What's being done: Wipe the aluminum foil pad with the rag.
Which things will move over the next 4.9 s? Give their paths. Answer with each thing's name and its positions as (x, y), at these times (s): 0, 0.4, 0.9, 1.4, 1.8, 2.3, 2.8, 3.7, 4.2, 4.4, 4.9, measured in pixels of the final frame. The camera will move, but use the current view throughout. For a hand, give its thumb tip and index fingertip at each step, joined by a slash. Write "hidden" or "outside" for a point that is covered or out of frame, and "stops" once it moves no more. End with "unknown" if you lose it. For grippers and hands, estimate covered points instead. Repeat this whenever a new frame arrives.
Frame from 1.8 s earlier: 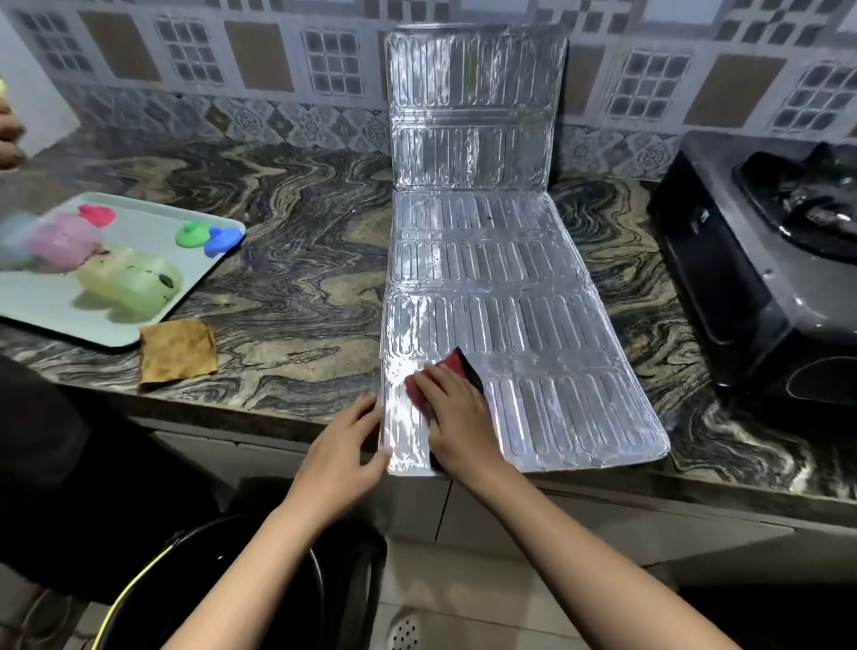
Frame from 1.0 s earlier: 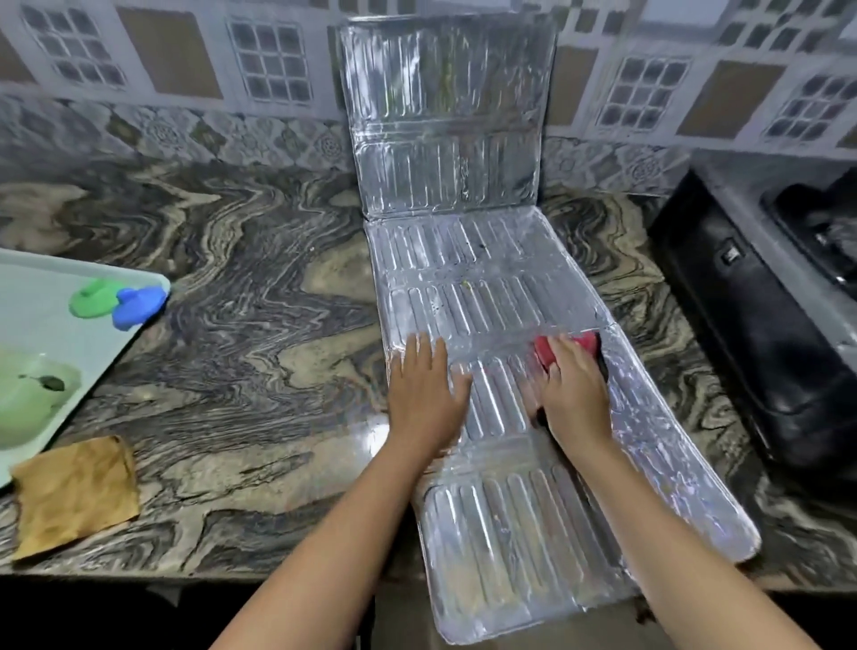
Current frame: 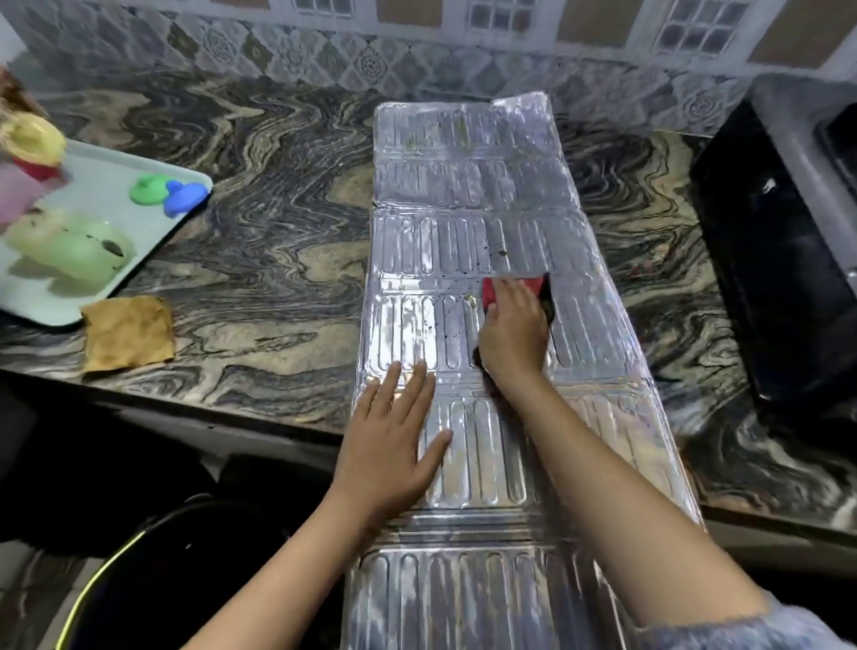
ribbed aluminum foil pad: (493, 322) (486, 350) (504, 354) (502, 346) (502, 342) (505, 343) (501, 348) (518, 328) (510, 320) (514, 320) (520, 325)
red rag with black trim: (514, 306) (449, 323) (468, 340) (413, 339) (403, 294) (452, 296) (611, 308) (473, 246) (429, 210) (433, 206) (528, 214)
left hand: (448, 425)/(428, 380) (422, 463)/(411, 407) (371, 387)/(352, 342) (358, 390)/(359, 344) (356, 390)/(361, 345) (384, 362)/(362, 314) (388, 361)/(369, 314) (413, 312)/(388, 271) stops
right hand: (495, 305)/(499, 273) (434, 331)/(423, 301) (448, 342)/(446, 311) (394, 343)/(388, 315) (386, 295)/(380, 269) (443, 295)/(438, 268) (604, 298)/(607, 280) (454, 248)/(452, 221) (414, 215)/(404, 193) (420, 203)/(412, 183) (518, 214)/(509, 196)

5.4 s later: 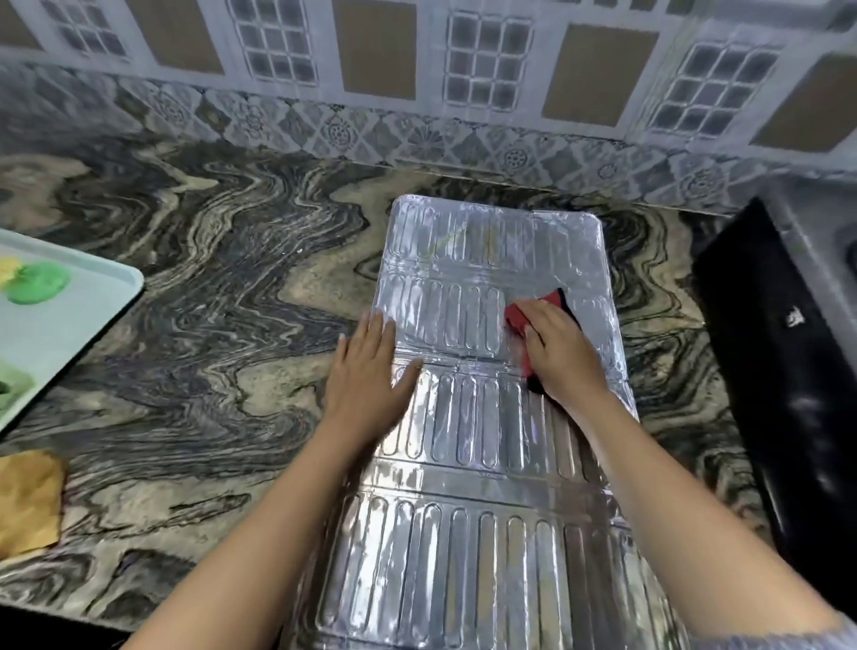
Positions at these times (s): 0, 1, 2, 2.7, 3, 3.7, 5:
ribbed aluminum foil pad: (493, 462) (490, 417) (491, 401) (489, 381) (483, 377) (485, 380) (486, 390)
red rag with black trim: (538, 327) (487, 280) (445, 243) (577, 239) (535, 226) (423, 217) (423, 298)
right hand: (529, 325)/(519, 301) (472, 279)/(469, 257) (427, 238)/(430, 219) (563, 232)/(573, 218) (518, 220)/(528, 205) (403, 216)/(402, 193) (386, 292)/(375, 272)

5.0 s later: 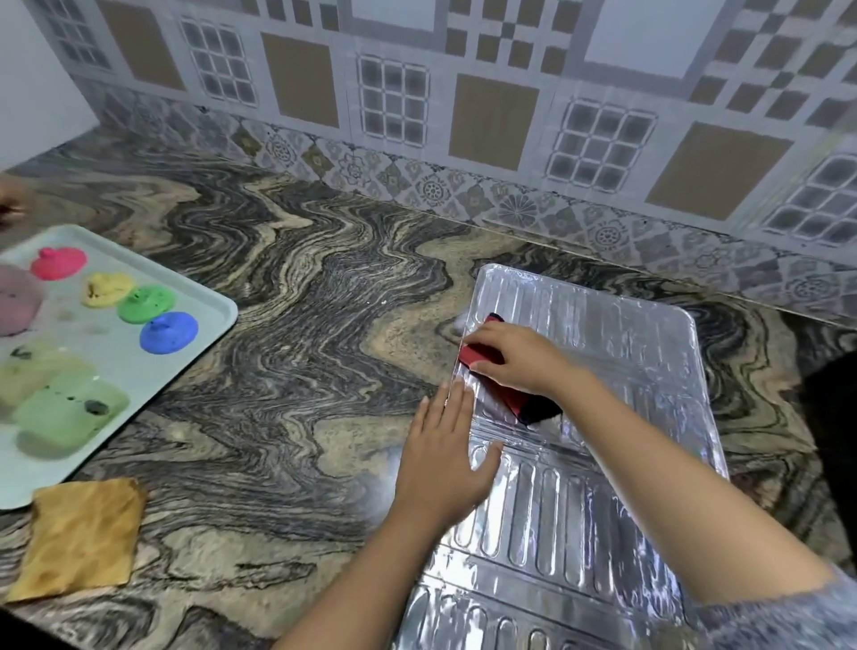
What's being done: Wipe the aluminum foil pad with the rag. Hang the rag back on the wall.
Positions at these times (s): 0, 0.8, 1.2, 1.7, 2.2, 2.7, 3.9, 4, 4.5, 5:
ribbed aluminum foil pad: (569, 489) (570, 553) stops
red rag with black trim: (506, 373) (586, 380) (787, 467) outside hidden hidden outside outside outside outside
left hand: (498, 437)/(467, 376) (534, 369)/(523, 331) (834, 432)/outside outside unknown
right hand: (470, 362)/(459, 336) (611, 354)/(613, 337) outside outside unknown

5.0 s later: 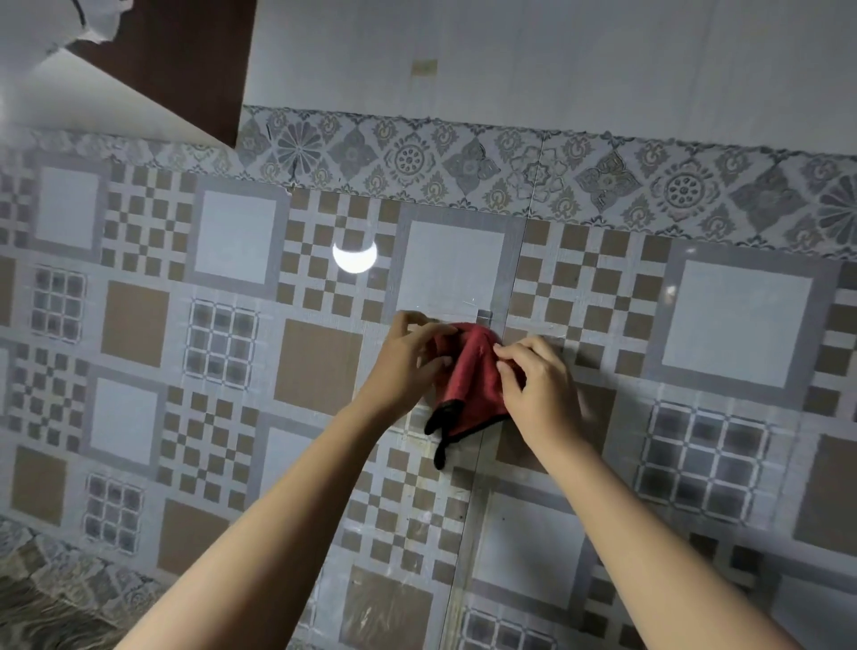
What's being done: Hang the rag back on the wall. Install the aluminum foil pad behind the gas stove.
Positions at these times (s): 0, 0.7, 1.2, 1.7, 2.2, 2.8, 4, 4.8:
left hand: (448, 357)/(456, 327) (447, 354)/(453, 331) (452, 332)/(447, 309) (311, 405)/(308, 358) unknown
right hand: (503, 360)/(497, 348) (507, 366)/(496, 356) (524, 359)/(515, 340) (346, 434)/(347, 382) unknown

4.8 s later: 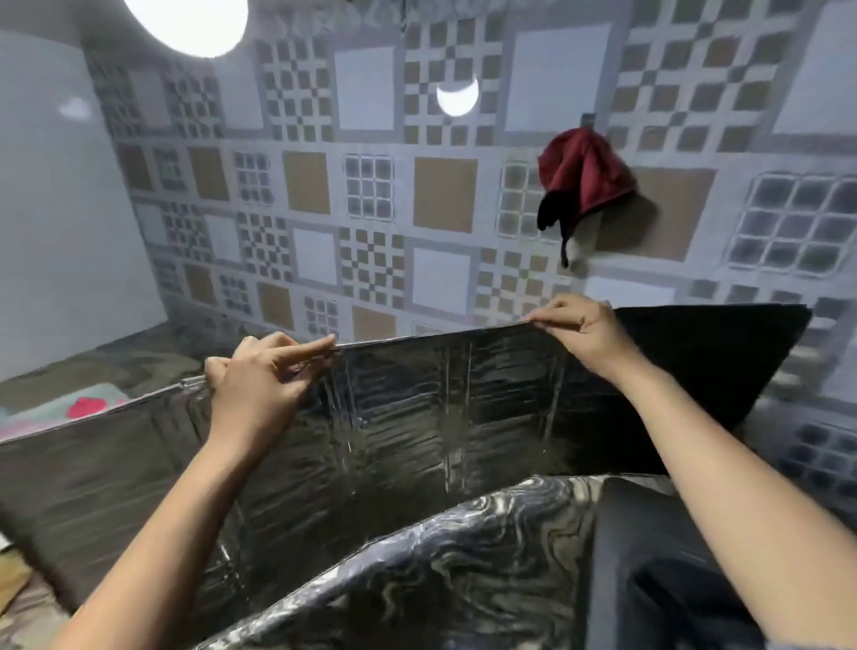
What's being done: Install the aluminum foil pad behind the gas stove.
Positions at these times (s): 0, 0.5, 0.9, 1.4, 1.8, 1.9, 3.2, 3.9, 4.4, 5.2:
ribbed aluminum foil pad: (395, 436) (568, 419) (729, 448) (733, 452) (742, 459) (745, 458) (776, 458) (777, 460) (773, 459) (765, 462)
left hand: (332, 356)/(335, 334) (533, 330)/(535, 318) (671, 336)/(673, 322) (646, 354)/(657, 338) (649, 390)/(669, 361) (654, 386)/(674, 360) (646, 342)/(639, 325) (643, 347)/(642, 330) (640, 340)/(635, 331) (619, 369)/(620, 338)
right hand: (535, 328)/(523, 314) (747, 345)/(736, 331) outside (767, 355)/(748, 343) (747, 351)/(732, 338) (744, 348)/(728, 338) (714, 334)/(702, 330) (715, 336)/(702, 333) (717, 336)/(706, 335) (713, 342)/(703, 341)

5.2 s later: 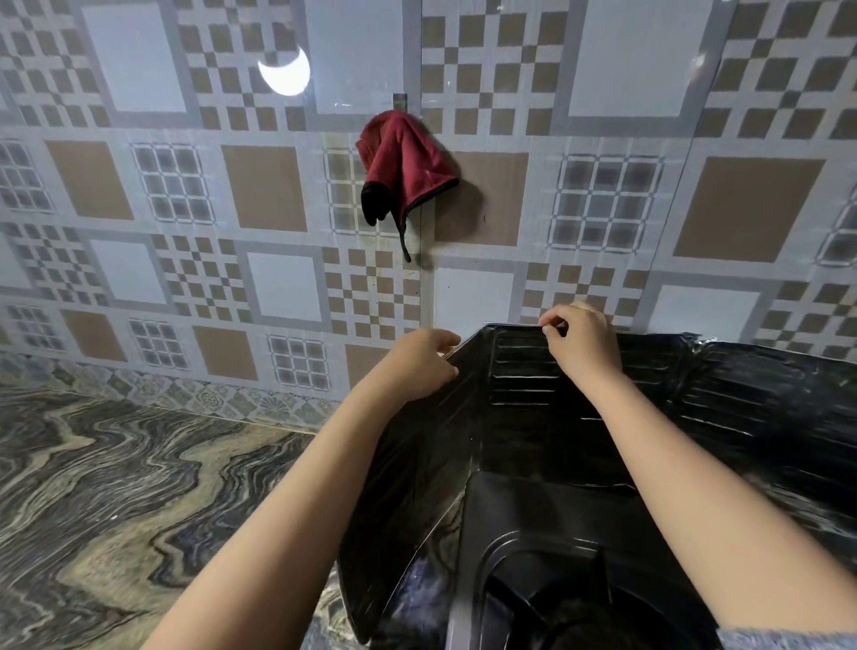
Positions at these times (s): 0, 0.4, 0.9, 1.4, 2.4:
ribbed aluminum foil pad: (609, 422) (608, 417) (585, 417) (606, 406) (636, 428)
left hand: (457, 369)/(460, 334) (449, 356)/(457, 333) (629, 336)/(623, 311) (716, 337)/(712, 308) (774, 349)/(781, 353)
right hand: (549, 324)/(541, 323) (553, 321)/(544, 321) (716, 335)/(700, 332) outside/(851, 336) outside

